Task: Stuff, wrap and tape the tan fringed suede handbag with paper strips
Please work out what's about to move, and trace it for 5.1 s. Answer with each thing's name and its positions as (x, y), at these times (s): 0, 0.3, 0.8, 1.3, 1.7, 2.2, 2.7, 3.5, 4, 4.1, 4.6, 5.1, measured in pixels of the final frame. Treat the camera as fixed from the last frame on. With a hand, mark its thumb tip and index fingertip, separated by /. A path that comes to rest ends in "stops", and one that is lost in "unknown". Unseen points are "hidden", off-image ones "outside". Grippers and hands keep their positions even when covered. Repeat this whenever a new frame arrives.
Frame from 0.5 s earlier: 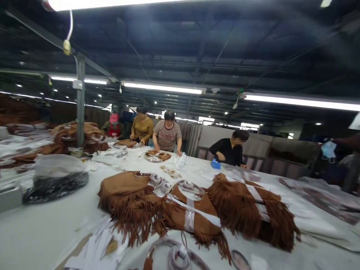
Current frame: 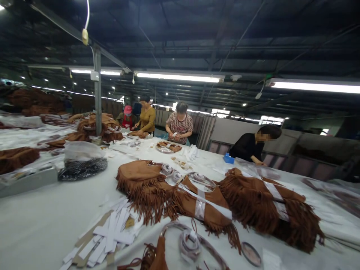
tan fringed suede handbag: (169, 259) (169, 259) outside outside outside outside outside outside outside outside outside outside
translucent wrapping strip: hidden hidden hidden hidden hidden hidden hidden outside (194, 262) (192, 257) outside outside

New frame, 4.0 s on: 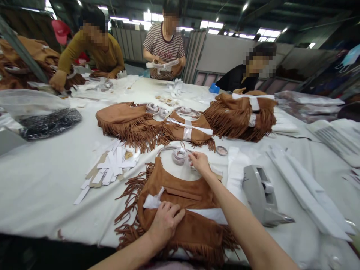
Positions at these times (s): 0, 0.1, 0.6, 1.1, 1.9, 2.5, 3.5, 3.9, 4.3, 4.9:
tan fringed suede handbag: (181, 208) (179, 205) (178, 206) (178, 208) (178, 207) (177, 206) (180, 216) (179, 215) stops
translucent wrapping strip: (188, 164) (187, 161) (183, 170) (184, 203) (182, 201) (182, 201) (181, 205) stops
left hand: (178, 217)/(185, 210) (178, 217)/(185, 210) (175, 216)/(184, 211) (176, 217)/(180, 212) (178, 226)/(184, 222) (180, 224)/(183, 222) (179, 250)/(183, 227) (171, 245)/(183, 226) stops
right hand: (190, 153)/(188, 159) (187, 152)/(188, 157) (184, 161)/(183, 164) (189, 226)/(182, 225) (181, 174)/(179, 172) (176, 173)/(175, 171) (184, 267)/(176, 262) outside outside outside

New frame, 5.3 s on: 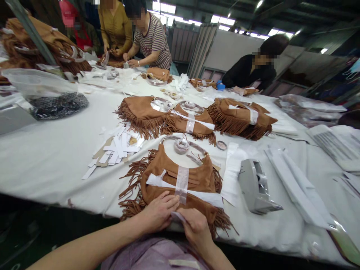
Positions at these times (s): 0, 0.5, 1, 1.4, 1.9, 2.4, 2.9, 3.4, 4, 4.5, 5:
piece of clear tape: hidden hidden hidden hidden hidden hidden (271, 200) (277, 207) (274, 225) (183, 194) hidden
left hand: (170, 218)/(181, 205) (177, 202)/(182, 187) (176, 205)/(183, 199) (183, 225)/(185, 204) (183, 226)/(183, 207) (186, 230)/(189, 209) (187, 230)/(190, 210) (186, 229)/(188, 210) (185, 228)/(188, 208) (184, 226)/(187, 206) (183, 225)/(186, 205)
right hand: (184, 215)/(175, 213) (183, 191)/(184, 196) (183, 190)/(185, 193) (183, 189)/(185, 192) (181, 204)/(176, 193) (294, 199)/(288, 203) (275, 198)/(271, 203) (288, 209)/(284, 210) (270, 224)/(269, 228) (183, 194)/(185, 192) unknown

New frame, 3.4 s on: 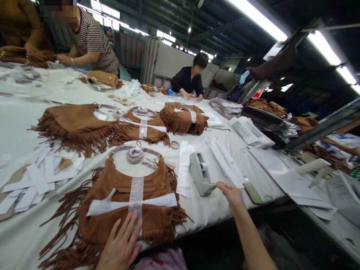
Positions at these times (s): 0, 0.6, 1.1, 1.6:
piece of clear tape: (211, 184) (211, 200) (133, 206) hidden
right hand: (217, 183)/(216, 184) (208, 200)/(209, 203) (133, 206)/(136, 202) unknown

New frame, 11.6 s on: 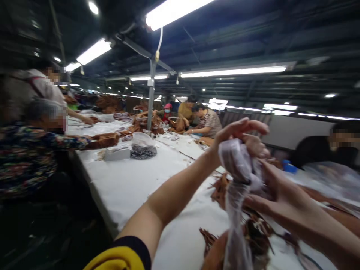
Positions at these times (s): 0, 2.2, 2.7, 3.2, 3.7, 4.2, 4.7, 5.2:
tan fringed suede handbag with hang tag: (239, 244) (215, 262) outside outside (223, 257) (228, 262) outside outside

